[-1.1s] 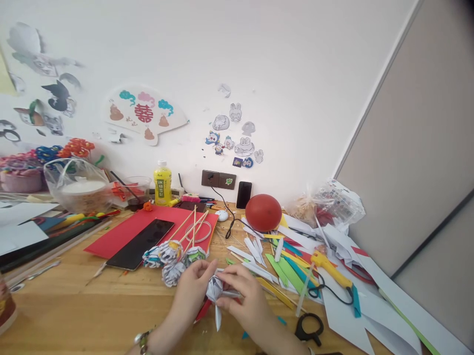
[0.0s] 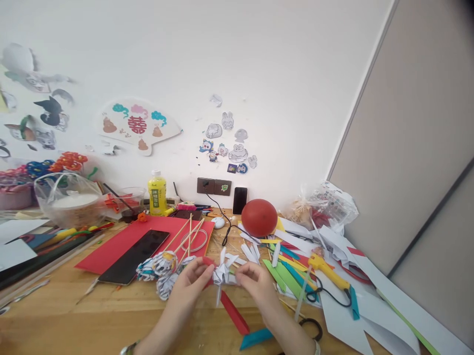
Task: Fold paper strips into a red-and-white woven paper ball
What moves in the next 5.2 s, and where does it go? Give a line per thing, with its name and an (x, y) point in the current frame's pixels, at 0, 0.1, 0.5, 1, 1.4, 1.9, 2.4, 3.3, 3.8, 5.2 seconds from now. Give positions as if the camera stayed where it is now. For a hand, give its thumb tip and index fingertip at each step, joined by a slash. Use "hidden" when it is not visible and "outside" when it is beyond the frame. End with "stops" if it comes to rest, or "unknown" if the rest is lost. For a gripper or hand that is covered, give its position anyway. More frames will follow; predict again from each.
red-and-white woven paper ball: (221, 275) (222, 281) (224, 300) (223, 297) (225, 300) (227, 325) (227, 327) (225, 318) (222, 314) (219, 316)
left hand: (218, 264)/(215, 264) (222, 269)/(219, 269) (227, 285)/(230, 283) (222, 283)/(225, 279) (226, 285)/(227, 283) (234, 310)/(224, 305) (232, 309)/(218, 304) (226, 290)/(223, 298) (229, 282)/(218, 297) (225, 284)/(217, 298)
right hand: (236, 269)/(238, 275) (238, 268)/(240, 271) (229, 286)/(224, 276) (231, 283)/(228, 279) (231, 283)/(231, 286) (223, 304)/(230, 300) (221, 306)/(230, 302) (229, 300)/(223, 299) (224, 298)/(220, 305) (225, 305)/(214, 298)

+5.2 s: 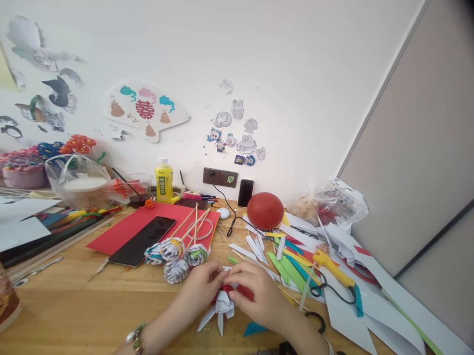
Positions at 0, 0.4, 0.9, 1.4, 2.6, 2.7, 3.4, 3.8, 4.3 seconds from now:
red-and-white woven paper ball: (224, 303) (229, 293) (227, 291) (225, 294) (227, 289) (226, 285) (230, 283) (232, 285) (233, 270)
left hand: (231, 272)/(223, 285) (231, 287)/(234, 276) (231, 266)/(224, 274) (231, 268)/(222, 276) (232, 269)/(223, 273) (232, 266)/(223, 270) (233, 264)/(225, 269) (233, 267)/(230, 268) (233, 267)/(236, 262)
right hand: (231, 293)/(220, 285) (236, 282)/(225, 281) (234, 283)/(223, 281) (231, 292)/(222, 285) (231, 291)/(224, 280) (232, 294)/(222, 280) (237, 286)/(228, 277) (242, 274)/(231, 278) (240, 261)/(236, 264)

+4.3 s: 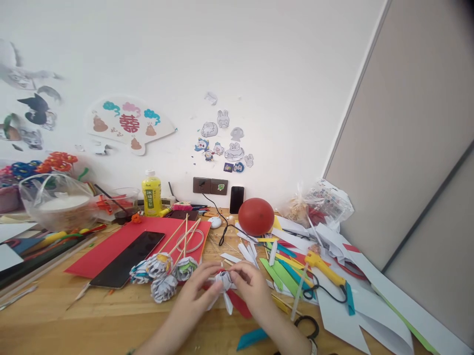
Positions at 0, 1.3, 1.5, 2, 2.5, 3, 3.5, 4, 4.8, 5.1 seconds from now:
red-and-white woven paper ball: (224, 282) (222, 290) (221, 298) (218, 299) (223, 307) (222, 319) (224, 318) (224, 324) (224, 320) (221, 319)
left hand: (223, 279)/(227, 273) (217, 276)/(218, 269) (222, 284)/(224, 278) (221, 281)/(224, 279) (222, 287)/(221, 292) (221, 299)/(220, 304) (228, 305)/(220, 303) (227, 310)/(218, 304) (222, 283)/(221, 295) (227, 289)/(221, 299)
right hand: (230, 272)/(227, 275) (238, 278)/(235, 267) (228, 283)/(222, 279) (223, 289)/(222, 281) (225, 287)/(226, 285) (222, 298)/(226, 296) (222, 298)/(225, 296) (220, 303)/(224, 299) (224, 297)/(219, 297) (223, 301)/(220, 301)

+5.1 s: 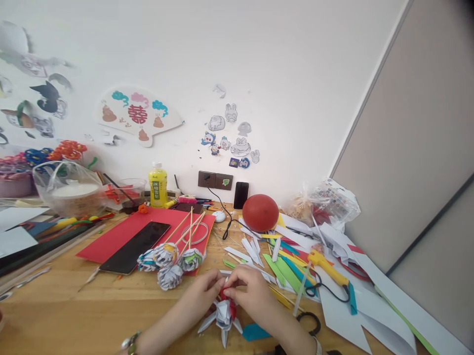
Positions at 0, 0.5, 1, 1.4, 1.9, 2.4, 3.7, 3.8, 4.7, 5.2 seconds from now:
red-and-white woven paper ball: (225, 310) (222, 311) (222, 311) (221, 313) (220, 306) (221, 303) (219, 284) (221, 283) (220, 273) (229, 268)
left hand: (231, 281)/(225, 290) (226, 280)/(219, 292) (228, 283)/(218, 294) (221, 285)/(216, 294) (222, 276)/(214, 287) (221, 271)/(213, 283) (216, 258)/(209, 272) (217, 259)/(210, 273) (217, 259)/(210, 265) (224, 275)/(228, 260)
right hand: (226, 292)/(224, 292) (229, 294)/(226, 298) (227, 294)/(222, 296) (225, 294)/(217, 304) (225, 294)/(216, 297) (225, 292)/(215, 290) (230, 286)/(221, 263) (226, 291)/(221, 259) (222, 286)/(219, 265) (236, 275)/(232, 258)

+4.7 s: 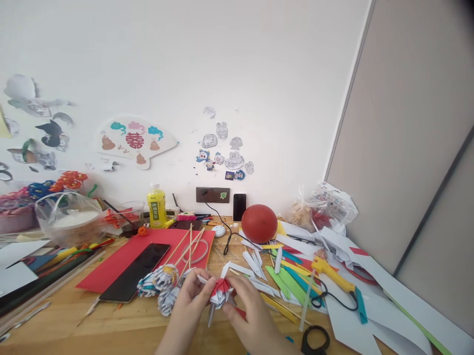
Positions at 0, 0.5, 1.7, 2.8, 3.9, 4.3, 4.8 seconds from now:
red-and-white woven paper ball: (221, 292) (229, 285) (229, 330) (223, 309) (226, 318) (227, 326) (228, 329)
left hand: (216, 277)/(210, 284) (223, 293)/(227, 277) (229, 292)/(234, 301) (224, 294)/(224, 293) (229, 300)/(224, 302) (232, 306)/(224, 297) (230, 307)/(225, 305)
right hand: (223, 305)/(219, 283) (236, 291)/(231, 274) (229, 297)/(228, 291) (232, 298)/(227, 294) (232, 298)/(232, 298) (232, 300)/(232, 298) (230, 302)/(231, 298)

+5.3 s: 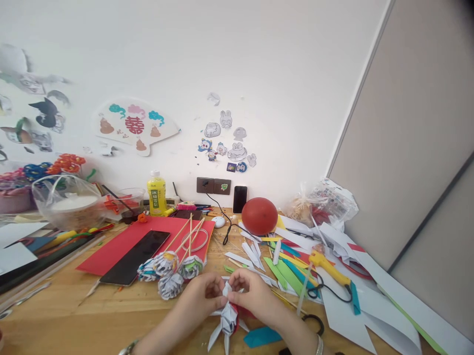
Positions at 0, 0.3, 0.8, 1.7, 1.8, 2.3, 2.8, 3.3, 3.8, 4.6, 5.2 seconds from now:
red-and-white woven paper ball: (229, 317) (228, 316) (226, 319) (224, 328) (225, 326) (223, 314) (218, 300) (217, 301) (218, 303) (215, 292) (221, 273)
left hand: (226, 303)/(224, 296) (223, 301)/(223, 297) (223, 306)/(225, 301) (232, 292)/(221, 304) (231, 289)/(221, 300) (218, 279)/(215, 290) (216, 271)/(214, 284) (214, 270)/(212, 283) (217, 271)/(214, 284) (211, 267)/(211, 279) (212, 261)/(208, 266)
right hand: (230, 296)/(228, 288) (229, 298)/(227, 290) (231, 302)/(227, 292) (227, 310)/(225, 302) (229, 308)/(224, 302) (230, 299)/(216, 308) (220, 311)/(212, 296) (220, 307)/(213, 288) (217, 311)/(212, 297) (221, 304)/(211, 285) (240, 272)/(240, 260)

